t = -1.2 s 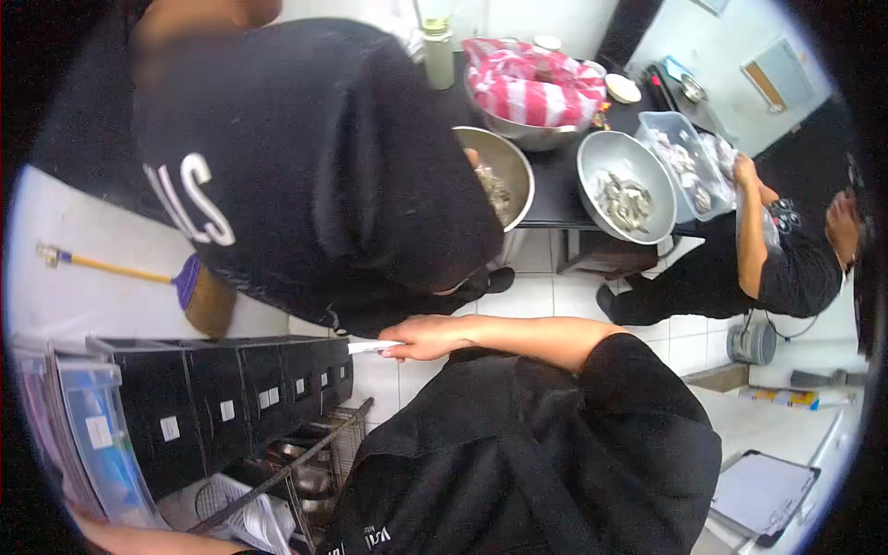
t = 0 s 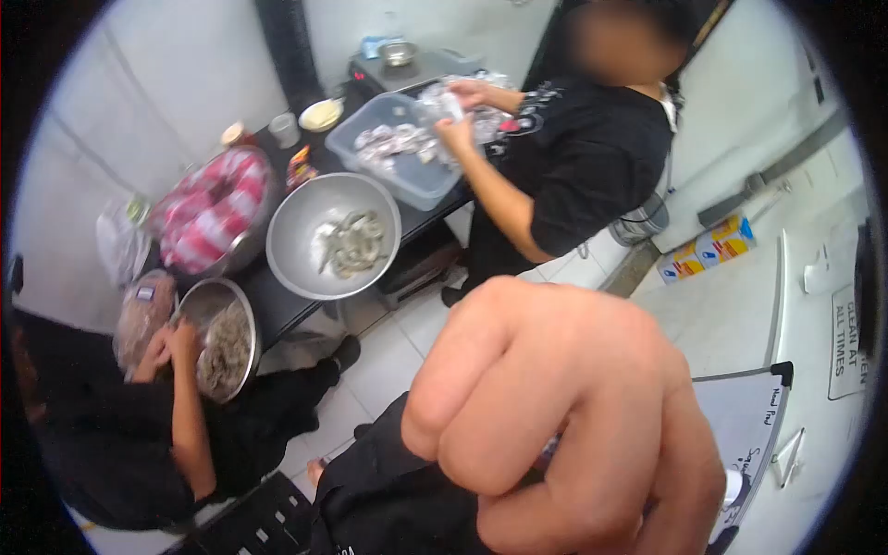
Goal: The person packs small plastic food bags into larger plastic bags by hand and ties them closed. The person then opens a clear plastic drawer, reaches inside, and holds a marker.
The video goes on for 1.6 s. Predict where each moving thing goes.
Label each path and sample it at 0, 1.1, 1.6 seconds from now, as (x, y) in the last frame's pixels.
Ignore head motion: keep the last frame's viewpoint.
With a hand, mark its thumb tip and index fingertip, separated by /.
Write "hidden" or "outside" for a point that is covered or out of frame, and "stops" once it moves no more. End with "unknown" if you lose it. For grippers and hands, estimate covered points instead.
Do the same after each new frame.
white marker with black cap: hidden (792, 199) (753, 125)
left hand: (269, 457)/(267, 453) (630, 269)/(638, 253) (639, 206)/(624, 171)
right hand: outside (800, 194)/(782, 169) (755, 135)/(740, 117)

